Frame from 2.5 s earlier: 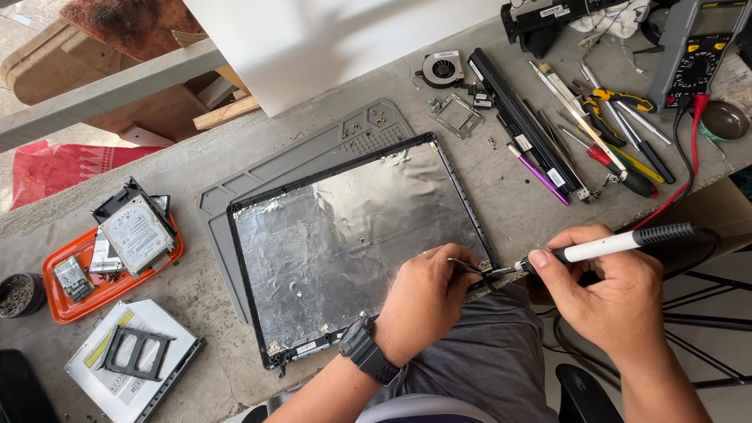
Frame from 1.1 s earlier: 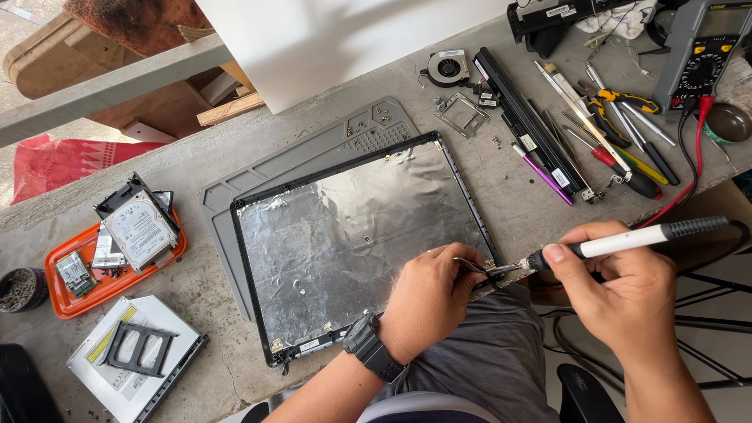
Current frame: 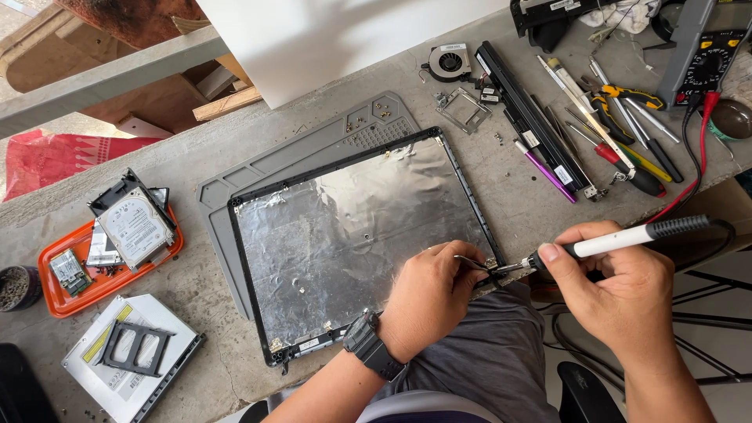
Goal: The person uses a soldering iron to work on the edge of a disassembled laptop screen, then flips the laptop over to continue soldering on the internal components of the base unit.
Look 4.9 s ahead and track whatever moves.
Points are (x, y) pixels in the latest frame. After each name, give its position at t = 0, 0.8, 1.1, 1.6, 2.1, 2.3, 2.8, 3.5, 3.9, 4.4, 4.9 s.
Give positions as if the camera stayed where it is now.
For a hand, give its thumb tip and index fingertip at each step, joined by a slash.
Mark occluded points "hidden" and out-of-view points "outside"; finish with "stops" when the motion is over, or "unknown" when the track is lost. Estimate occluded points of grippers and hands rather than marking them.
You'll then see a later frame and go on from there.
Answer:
white and black soldering iron: (597, 246) (594, 248) (597, 239) (599, 234) (599, 234) (601, 234) (648, 236) (612, 235) (613, 235) (636, 254) (619, 254)
metal tweezers: (468, 261) (468, 262) (468, 262) (469, 263) (470, 263) (470, 263) (463, 255) (330, 121) (321, 127) (458, 249) (479, 259)
left hand: (478, 272)/(480, 263) (481, 272)/(481, 264) (480, 272)/(482, 263) (482, 272)/(482, 265) (481, 271)/(482, 265) (482, 272)/(484, 265) (480, 267)/(479, 258) (343, 131)/(339, 126) (330, 139)/(330, 130) (473, 259)/(471, 251) (490, 269)/(491, 263)
right hand: (546, 246)/(561, 249) (545, 246)/(560, 253) (554, 238)/(566, 242) (558, 233)/(565, 239) (556, 234)/(565, 240) (558, 234)/(567, 240) (599, 228)/(612, 232) (573, 231)/(583, 230) (573, 230)/(583, 228) (581, 247)/(595, 248) (564, 251)/(581, 253)

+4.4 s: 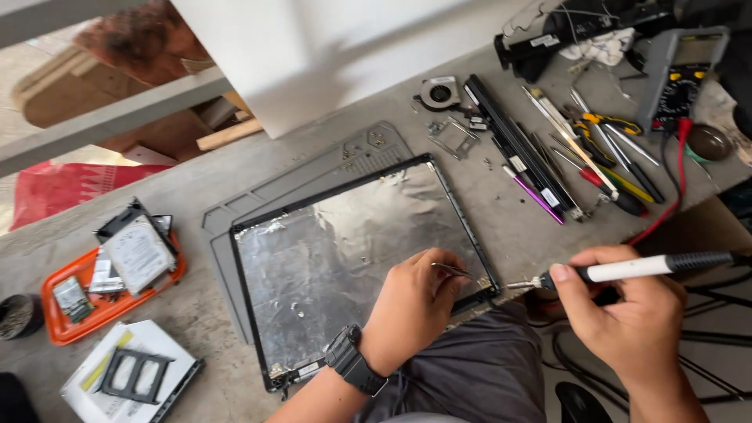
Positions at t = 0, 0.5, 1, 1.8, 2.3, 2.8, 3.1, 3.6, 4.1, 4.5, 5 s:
white and black soldering iron: (613, 271) (597, 272) (591, 270) (589, 267) (591, 263) (588, 266) (591, 262) (588, 264) (591, 263) (601, 263) (611, 260)
metal tweezers: (447, 269) (468, 279) (467, 281) (469, 282) (468, 282) (468, 282) (469, 282) (469, 282) (469, 283) (467, 279) (312, 170)
left hand: (461, 278)/(460, 271) (478, 288)/(479, 282) (477, 290)/(479, 282) (478, 292)/(480, 284) (479, 291)/(480, 285) (479, 291)/(481, 284) (480, 292)/(482, 286) (481, 291)/(481, 285) (481, 291)/(482, 284) (479, 288)/(479, 281) (330, 173)/(323, 168)
right hand: (562, 265)/(576, 267) (547, 269)/(562, 272) (542, 266)/(557, 272) (540, 265)/(554, 270) (545, 262)/(557, 266) (541, 264)/(555, 267) (545, 262)/(557, 266) (542, 261)/(556, 266) (544, 261)/(558, 266) (554, 261)/(565, 263) (580, 252)/(586, 250)

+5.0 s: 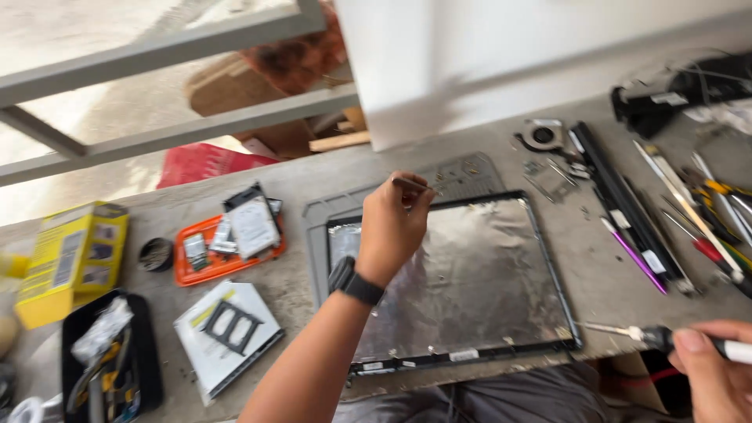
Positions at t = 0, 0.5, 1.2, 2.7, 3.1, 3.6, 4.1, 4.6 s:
white and black soldering iron: (723, 347) (694, 339) (703, 332) hidden (629, 339) (700, 397) (684, 411) (680, 422)
metal tweezers: (412, 187) (417, 168) (425, 171) (300, 311) (309, 317) (309, 317) hidden hidden
left hand: (429, 193)/(423, 187) (428, 176)/(425, 171) (438, 180)/(436, 174) (303, 320)/(297, 329) (486, 401)/(486, 392) outside outside outside
right hand: (683, 328)/(691, 328) (678, 328)/(678, 327) (703, 336)/(690, 319) unknown

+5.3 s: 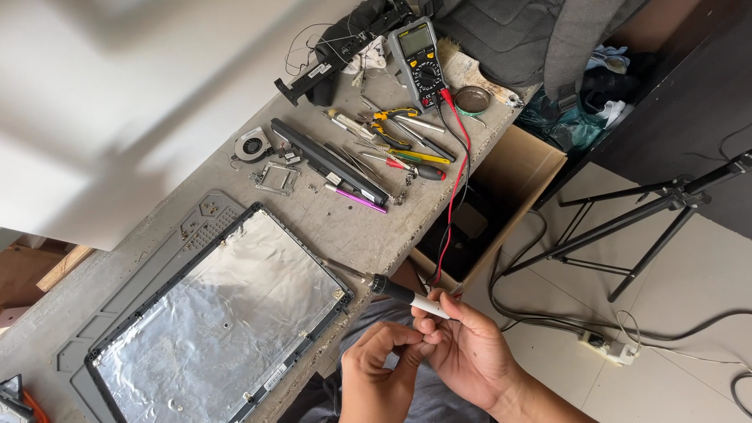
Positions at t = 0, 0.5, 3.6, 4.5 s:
white and black soldering iron: (419, 302) (415, 308) hidden (339, 406)
laptop base casing with green touchpad board: hidden hidden (651, 285) (446, 275)
right hand: (444, 296)/(433, 300) (441, 306)/(429, 308) (751, 283)/(731, 285) (518, 377)/(494, 354)

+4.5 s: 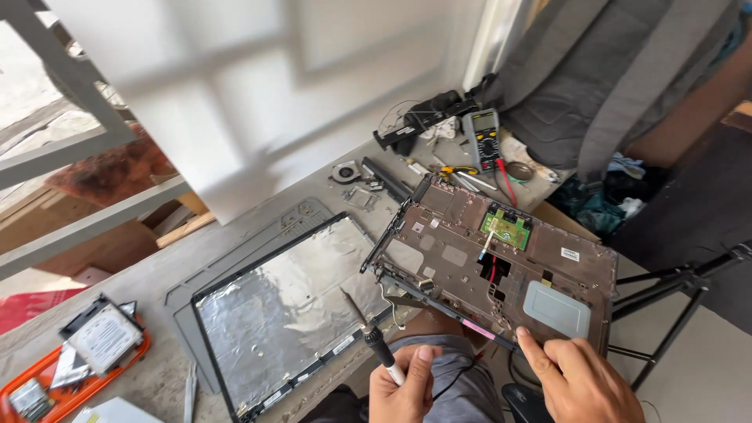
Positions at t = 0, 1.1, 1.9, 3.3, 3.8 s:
white and black soldering iron: (392, 367) (373, 359) (398, 353) (423, 354) (404, 378)
laptop base casing with green touchpad board: (493, 273) (441, 292) (492, 320) (536, 308) (479, 329)
left hand: (425, 348)/(441, 351) (413, 357)/(417, 357) (421, 369)/(434, 369) (439, 377)/(458, 372) (435, 380)/(447, 384)
right hand: (544, 358)/(526, 336) (495, 393)/(494, 363) (606, 333)/(595, 319) (627, 321)/(623, 308) (565, 308)/(557, 299)

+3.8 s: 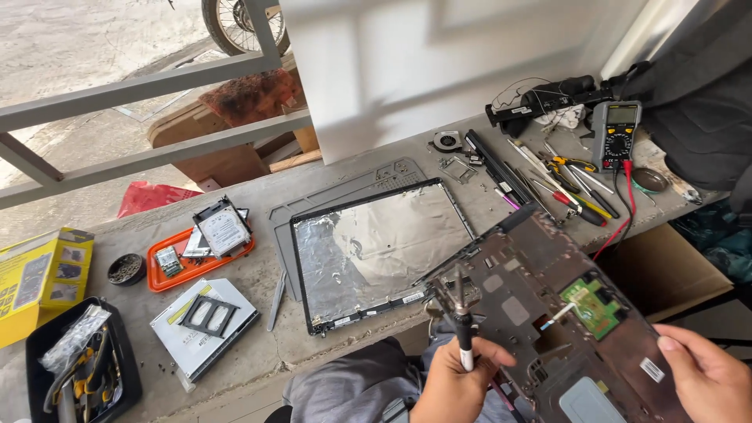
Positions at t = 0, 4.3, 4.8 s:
white and black soldering iron: (465, 347) (368, 321) (356, 301)
laptop base casing with green touchpad board: (555, 329) (433, 250) (412, 228)
left hand: (496, 360)/(510, 366) (407, 303)/(407, 293) (392, 279)/(393, 267)

